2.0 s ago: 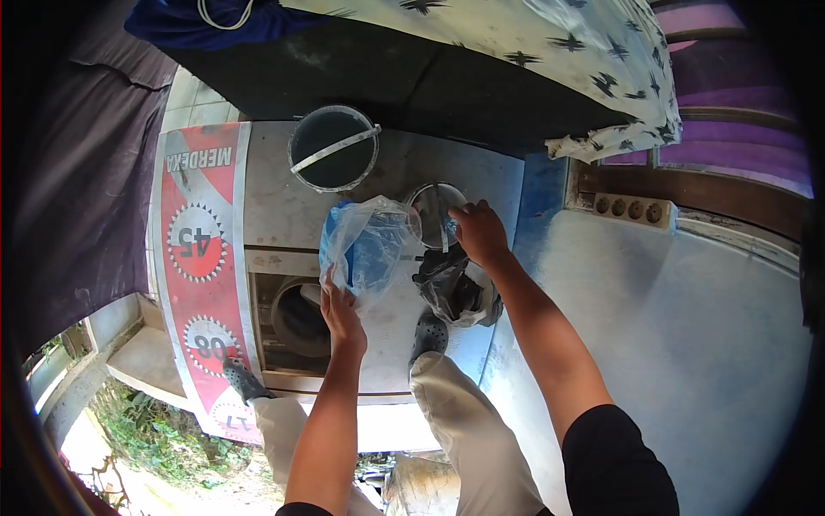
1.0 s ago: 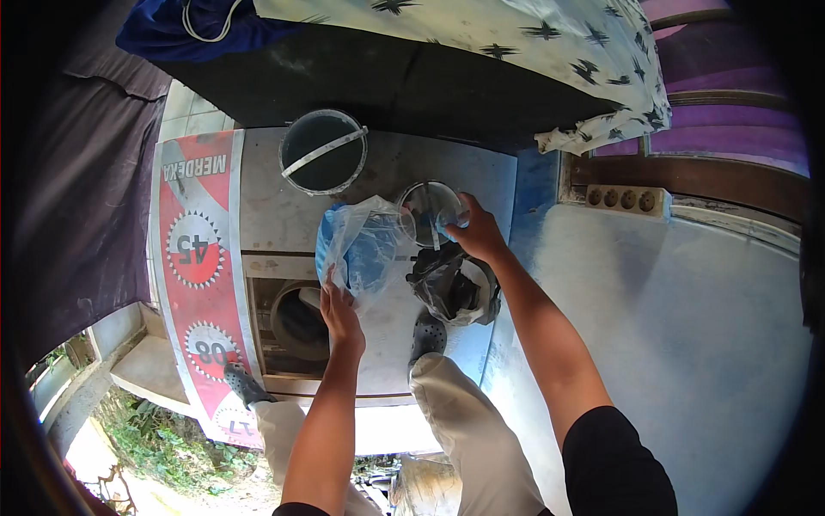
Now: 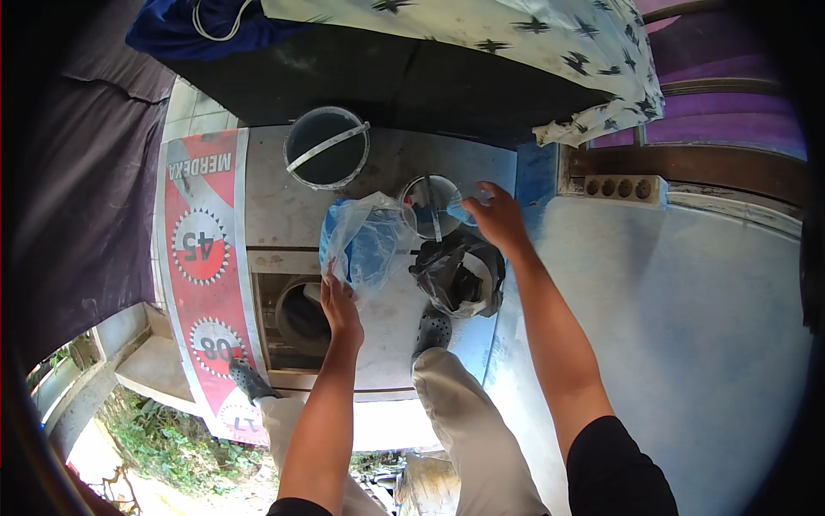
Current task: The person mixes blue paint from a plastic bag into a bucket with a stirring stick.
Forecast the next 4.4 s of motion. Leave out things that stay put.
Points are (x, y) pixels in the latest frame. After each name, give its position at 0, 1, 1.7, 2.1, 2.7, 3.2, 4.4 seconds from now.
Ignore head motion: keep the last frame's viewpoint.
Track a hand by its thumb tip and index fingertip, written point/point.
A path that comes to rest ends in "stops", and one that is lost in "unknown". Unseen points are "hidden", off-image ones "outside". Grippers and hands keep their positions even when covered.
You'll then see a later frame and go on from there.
small blue-stained plastic cup: (462, 210) (446, 202) (439, 213) (441, 206) (448, 202) (442, 206) (470, 213)
right hand: (463, 202)/(480, 186) (440, 201)/(455, 185) (432, 216)/(441, 195) (435, 213)/(442, 191) (443, 207)/(454, 181) (441, 218)/(440, 185) (461, 229)/(485, 210)

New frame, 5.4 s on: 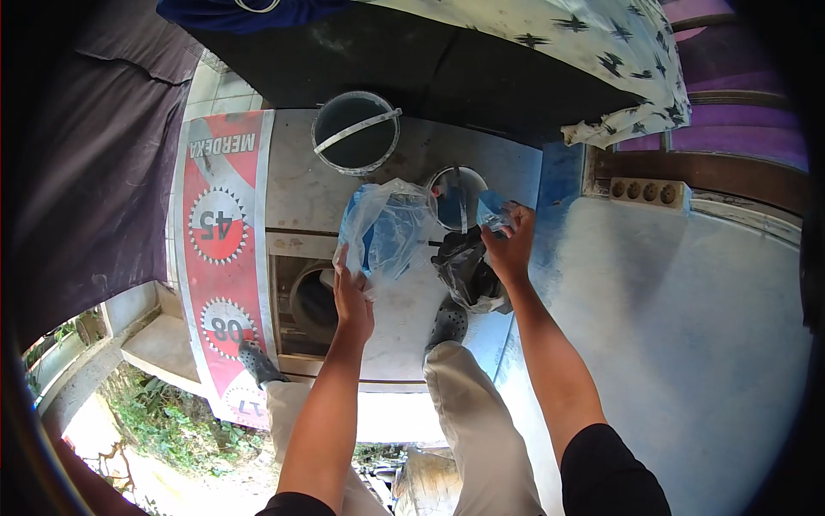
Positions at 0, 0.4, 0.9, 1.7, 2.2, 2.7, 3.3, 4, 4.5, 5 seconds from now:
clear plastic bag of blue paint: (382, 231) (383, 233) (383, 234) (377, 233) (354, 236) (349, 229) (340, 231) (330, 233) (331, 237) (333, 240)
small blue-stained plastic cup: (494, 212) (494, 206) (480, 201) (429, 226) (373, 221) hidden hidden hidden hidden hidden
left hand: (338, 262)/(347, 244) (339, 263)/(350, 245) (345, 264)/(351, 246) (335, 262)/(343, 243) (328, 268)/(335, 246) (319, 272)/(319, 251) unknown
right hand: (483, 228)/(508, 211) (483, 222)/(514, 209) (476, 204)/(491, 182) (436, 246)/(454, 207) (363, 239)/(379, 207) (354, 244)/(361, 219) (346, 229)/(361, 209) (351, 210)/(360, 199) (348, 221)/(355, 201) (348, 227)/(353, 222)

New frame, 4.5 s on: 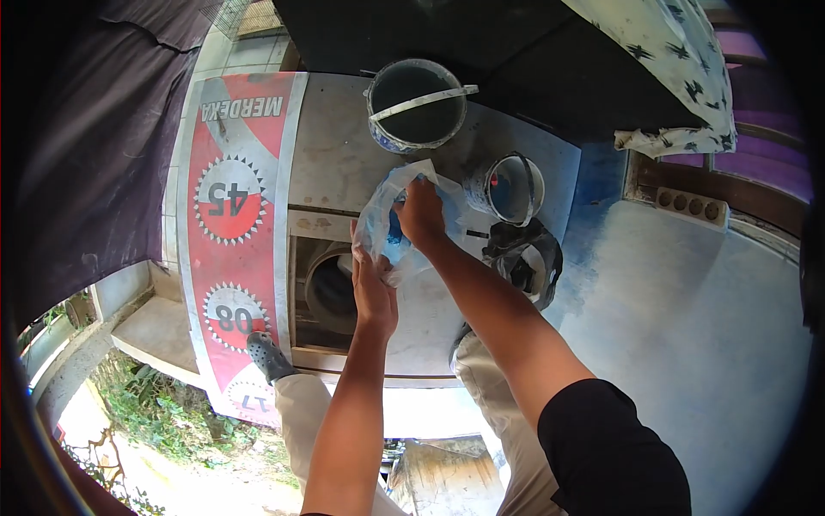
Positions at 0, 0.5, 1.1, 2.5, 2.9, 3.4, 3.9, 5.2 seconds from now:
clear plastic bag of blue paint: (392, 219) (393, 224) (422, 205) (476, 236) (474, 233) (469, 225) (464, 217) (463, 215)
small blue-stained plastic cup: hidden hidden (443, 238) (574, 237) (562, 213) (534, 202) (535, 200) (562, 186)
left hand: (354, 244)/(359, 223) (354, 247)/(358, 224) (372, 242)/(377, 220) (454, 269)/(448, 247) (439, 273)/(435, 250) unknown
right hand: (397, 203)/(407, 181) (403, 209)/(410, 204) (436, 240)/(448, 239) (577, 255)/(592, 254) (568, 219)/(574, 209) (541, 211)/(539, 192) (536, 208)/(534, 190) (558, 197)/(573, 170)

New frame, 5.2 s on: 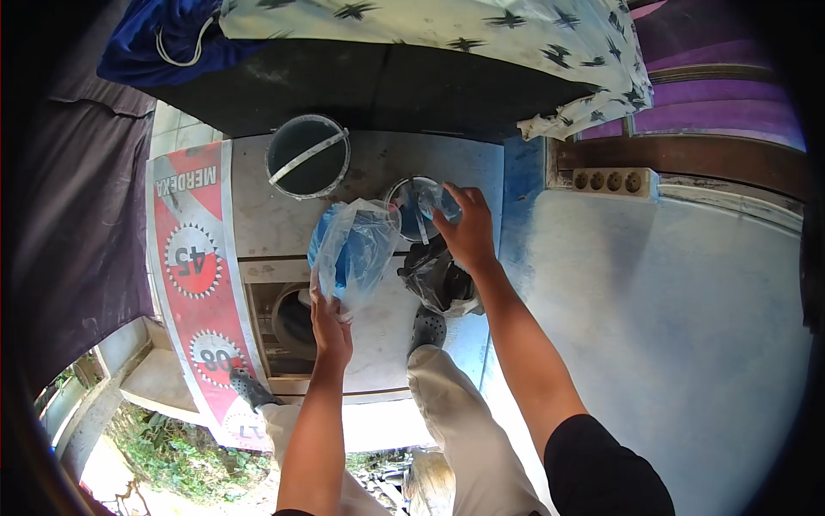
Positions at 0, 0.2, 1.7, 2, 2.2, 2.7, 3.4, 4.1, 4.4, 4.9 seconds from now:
small blue-stained plastic cup: (438, 203) (435, 207) (432, 212) (431, 209) (432, 212) (430, 214) stops
left hand: (316, 287)/(318, 269) (316, 286)/(322, 267) (325, 293)/(328, 271) (321, 294)/(326, 272) (320, 293)/(325, 272) (321, 290)/(325, 269) (326, 291)/(327, 272) (334, 283)/(335, 264) stops
right hand: (436, 214)/(447, 184) (435, 219)/(445, 191) (431, 219)/(444, 197) (431, 219)/(441, 198) (431, 221)/(440, 199) (428, 225)/(437, 202) stops

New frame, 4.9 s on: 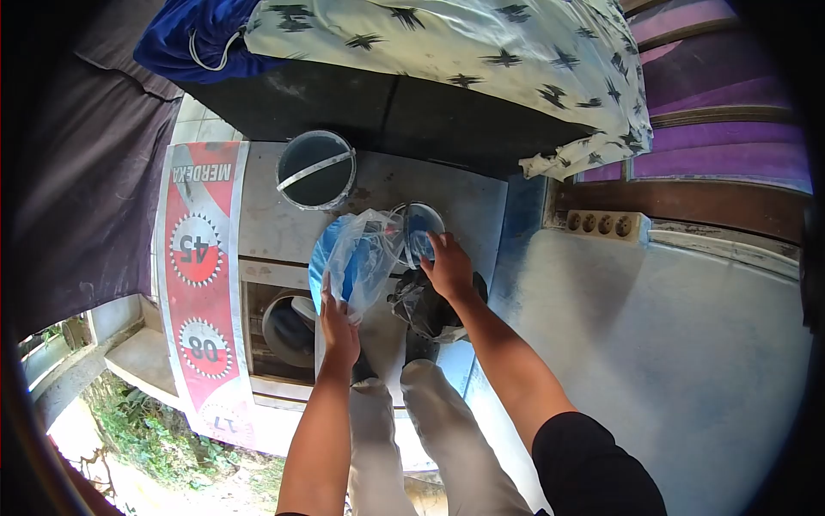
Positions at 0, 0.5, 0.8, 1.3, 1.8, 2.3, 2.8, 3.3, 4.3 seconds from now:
small blue-stained plastic cup: (421, 245) (422, 250) (425, 240) (423, 237) (432, 235) (433, 239) (439, 247) (443, 250) (448, 242)
right hand: (423, 256)/(431, 232) (423, 256)/(428, 232) (427, 253)/(434, 229) (422, 249)/(428, 225) (440, 241)/(457, 218) (439, 251)/(438, 216) (445, 256)/(435, 234) (449, 261)/(442, 238) (444, 259)/(453, 246)

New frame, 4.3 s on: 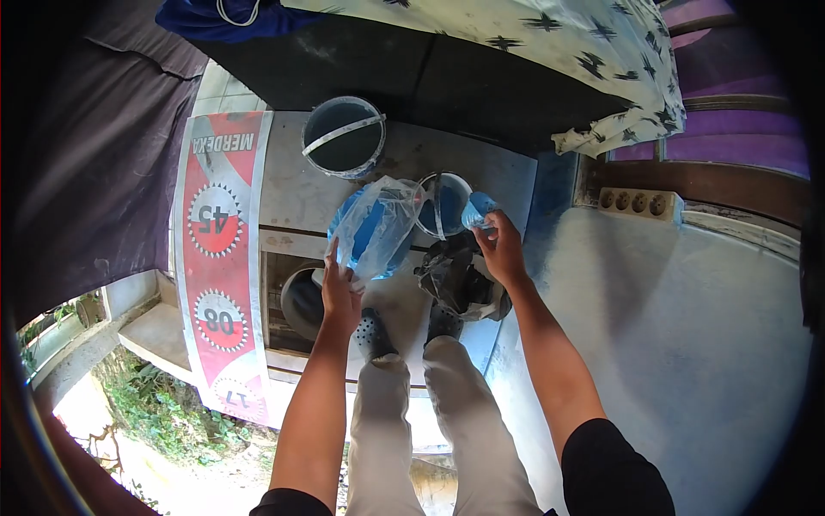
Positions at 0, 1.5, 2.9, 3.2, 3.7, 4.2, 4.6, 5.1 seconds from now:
clear plastic bag of blue paint: (374, 231) (372, 227) (339, 243) (339, 249) (347, 254) (338, 261) (339, 251) (341, 252)
small blue-stained plastic cup: (480, 212) (491, 199) hidden hidden hidden hidden hidden hidden
left hand: (329, 252)/(336, 237) (321, 258)/(335, 242) (312, 276)/(327, 268) (344, 276)/(343, 275) (332, 287)/(323, 259) (296, 276)/(295, 277) (275, 274)/(271, 259) (317, 268)/(311, 250)
right hand: (475, 230)/(485, 216) (493, 206)/(499, 189) (358, 267)/(351, 267) (351, 287)/(345, 285) (373, 275)/(371, 276) (372, 273)/(375, 283) (405, 221)/(398, 239) (384, 254)/(385, 267)

